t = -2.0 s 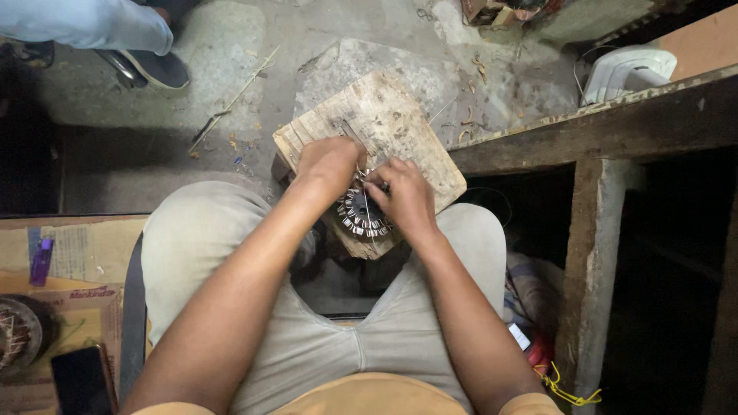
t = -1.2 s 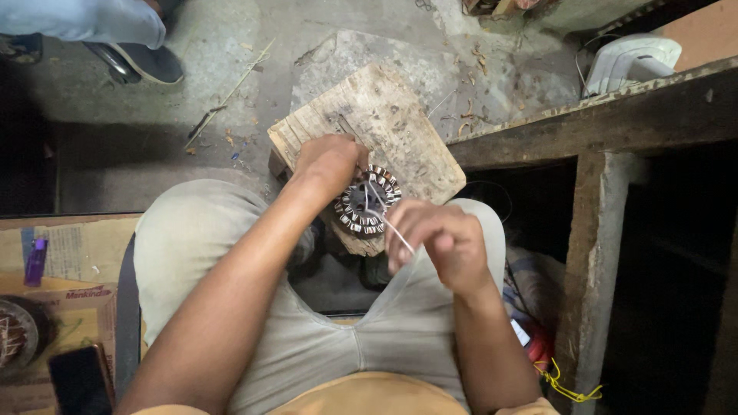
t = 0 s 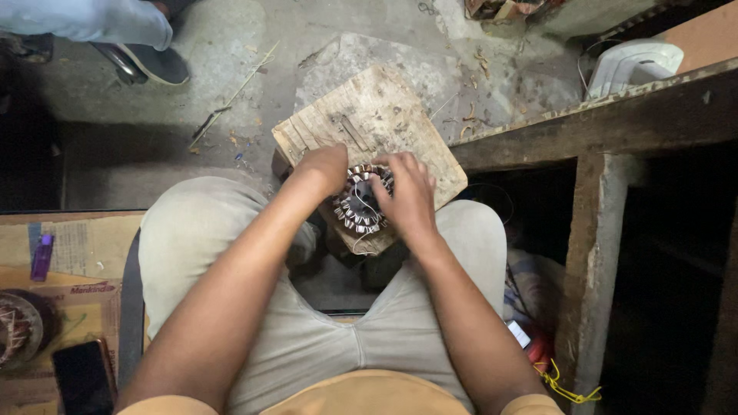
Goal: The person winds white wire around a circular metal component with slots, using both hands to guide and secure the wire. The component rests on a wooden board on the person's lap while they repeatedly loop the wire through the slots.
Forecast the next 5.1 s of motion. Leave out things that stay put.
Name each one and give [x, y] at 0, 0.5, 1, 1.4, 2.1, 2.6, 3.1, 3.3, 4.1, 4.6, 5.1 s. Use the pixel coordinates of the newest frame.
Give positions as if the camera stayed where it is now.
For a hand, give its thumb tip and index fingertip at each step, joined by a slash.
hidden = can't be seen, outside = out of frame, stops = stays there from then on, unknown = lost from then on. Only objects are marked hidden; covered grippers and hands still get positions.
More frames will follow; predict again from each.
white wire: [367, 207] [352, 183] [352, 180] [366, 209] [363, 207] [363, 148] [367, 194] [369, 205] [358, 183] [363, 184] [366, 135]
left hand: [336, 175]/[337, 162] [332, 166]/[336, 157] [330, 169]/[335, 161] [349, 184]/[356, 174] [379, 157]/[338, 176] [325, 42]/[320, 92] [347, 158]/[346, 159] [356, 179]/[352, 172] [345, 173]/[351, 171] [361, 174]/[359, 160] [337, 54]/[335, 64]
right hand: [374, 180]/[379, 163] [351, 183]/[357, 179] [357, 177]/[367, 179] [425, 153]/[426, 171] [359, 191]/[360, 177] [434, 193]/[394, 217] [380, 222]/[386, 216] [373, 194]/[379, 187] [363, 185]/[365, 181] [362, 189]/[367, 172] [405, 169]/[383, 184]

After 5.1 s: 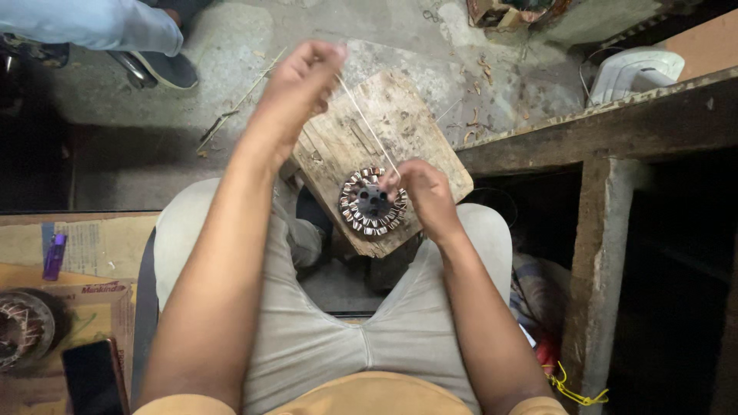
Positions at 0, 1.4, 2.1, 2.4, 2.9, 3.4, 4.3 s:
white wire: [374, 136] [341, 175] [376, 202] [361, 182] [368, 205] [372, 154] [369, 203]
left hand: [346, 57]/[344, 67] [300, 158]/[299, 157] [343, 167]/[346, 167] [345, 168]/[347, 167] [357, 177]/[360, 174] [357, 128]/[358, 117] [382, 113]/[360, 111]
right hand: [412, 169]/[390, 185] [366, 180]/[376, 174] [375, 178]/[384, 170] [360, 186]/[366, 183] [385, 176]/[367, 188] [379, 170]/[371, 167] [364, 242]/[389, 245]

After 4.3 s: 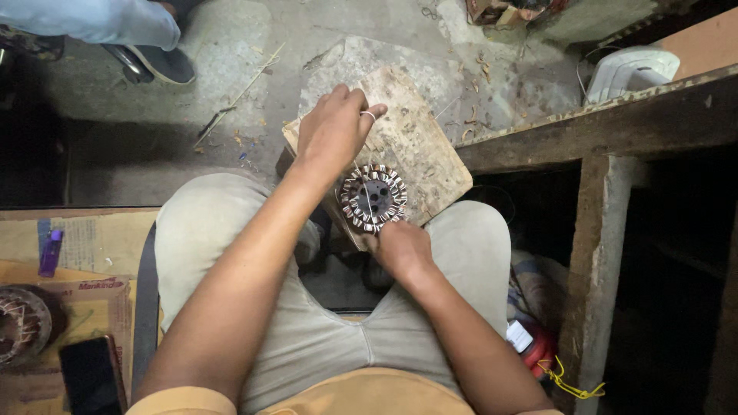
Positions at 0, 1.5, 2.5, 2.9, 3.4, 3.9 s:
white wire: [369, 202] [349, 169] [365, 208] [362, 200] [364, 205] [358, 199]
left hand: [383, 112]/[361, 109] [315, 42]/[307, 30] [346, 176]/[343, 169] [327, 182]/[322, 164] [342, 183]/[340, 176] [322, 169]/[319, 164]
right hand: [364, 241]/[389, 244] [398, 257]/[398, 272] [366, 180]/[369, 173] [374, 173]/[378, 171] [371, 180]/[374, 173] [367, 182]/[376, 180]

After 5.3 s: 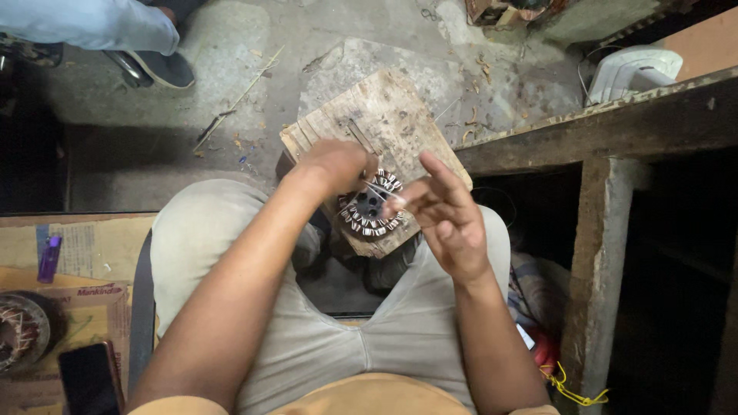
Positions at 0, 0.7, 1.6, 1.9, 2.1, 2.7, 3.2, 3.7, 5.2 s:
white wire: [378, 193] [379, 210] [344, 186] [363, 187] [357, 182] [356, 185] [372, 204] [414, 219] [362, 183]
left hand: [359, 189]/[364, 179] [401, 283]/[398, 306] [314, 191]/[316, 188] [332, 168]/[343, 160] [333, 179]/[349, 163] [344, 164]/[346, 164] [360, 183]/[361, 171] [363, 105]/[355, 130] [333, 181]/[348, 164]
right hand: [445, 226]/[428, 152] [398, 203]/[399, 194] [365, 185]/[374, 183] [373, 177]/[381, 170] [358, 187]/[364, 180] [358, 187]/[363, 183] [428, 171]/[386, 151] [527, 237]/[450, 244] [365, 193]/[369, 184]

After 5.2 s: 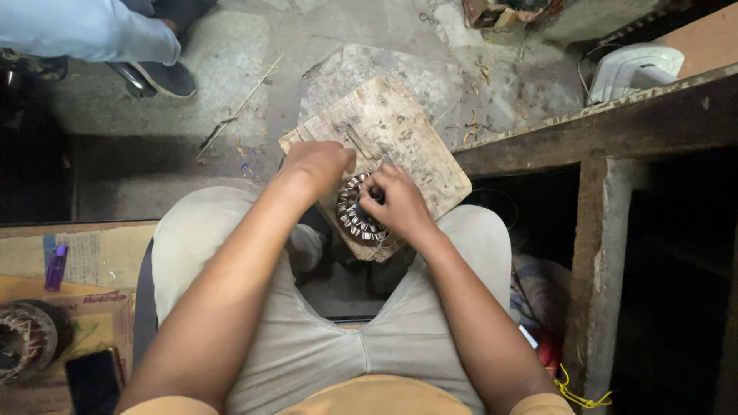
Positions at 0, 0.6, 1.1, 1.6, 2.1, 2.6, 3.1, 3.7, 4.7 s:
white wire: [361, 187] [362, 185] [414, 202] [374, 216] [370, 218] [371, 218] [370, 217] [373, 216] [372, 168]
left hand: [331, 185]/[346, 168] [345, 189]/[356, 173] [359, 190]/[365, 180] [351, 180]/[359, 172] [350, 170]/[359, 166] [347, 168]/[354, 168] [348, 171]/[356, 169] [350, 168]/[358, 164] [367, 101]/[371, 111]
right hand: [364, 197]/[368, 188] [362, 190]/[370, 193] [502, 214]/[452, 219] [395, 244]/[410, 238] [373, 187]/[377, 181] [377, 175]/[381, 171] [373, 180]/[378, 178] [369, 180]/[369, 167] [384, 162]/[369, 184]

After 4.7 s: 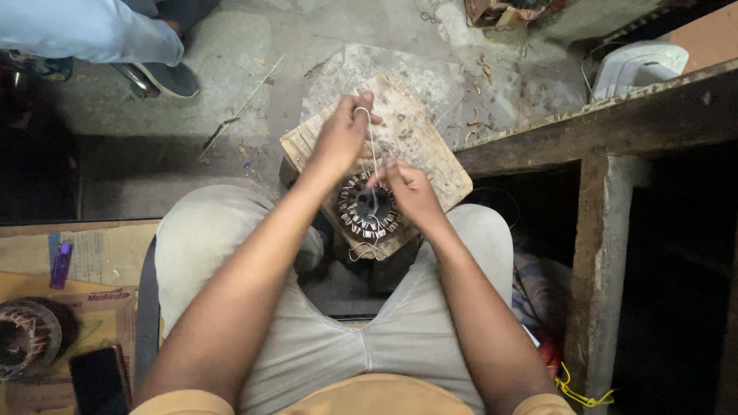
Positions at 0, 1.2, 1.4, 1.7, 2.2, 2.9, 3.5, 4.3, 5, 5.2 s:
white wire: [374, 167] [374, 207] [377, 221] [376, 210] [375, 209] [372, 207] [370, 202] [372, 158] [348, 189] [344, 190]
left hand: [370, 100]/[373, 109] [325, 181]/[324, 176] [335, 174]/[337, 169] [339, 169]/[345, 167] [363, 181]/[375, 175] [369, 161]/[372, 154] [360, 171]/[369, 166] [349, 87]/[328, 80] [299, 140]/[299, 136] [294, 160]/[292, 150]
right hand: [386, 160]/[371, 183] [373, 183]/[377, 177] [370, 183]/[376, 181] [379, 177]/[388, 170] [389, 167]/[389, 167] [370, 183]/[374, 179] [419, 166]/[374, 161] [440, 209]/[383, 197] [386, 195]/[389, 188] [378, 187]/[375, 186]

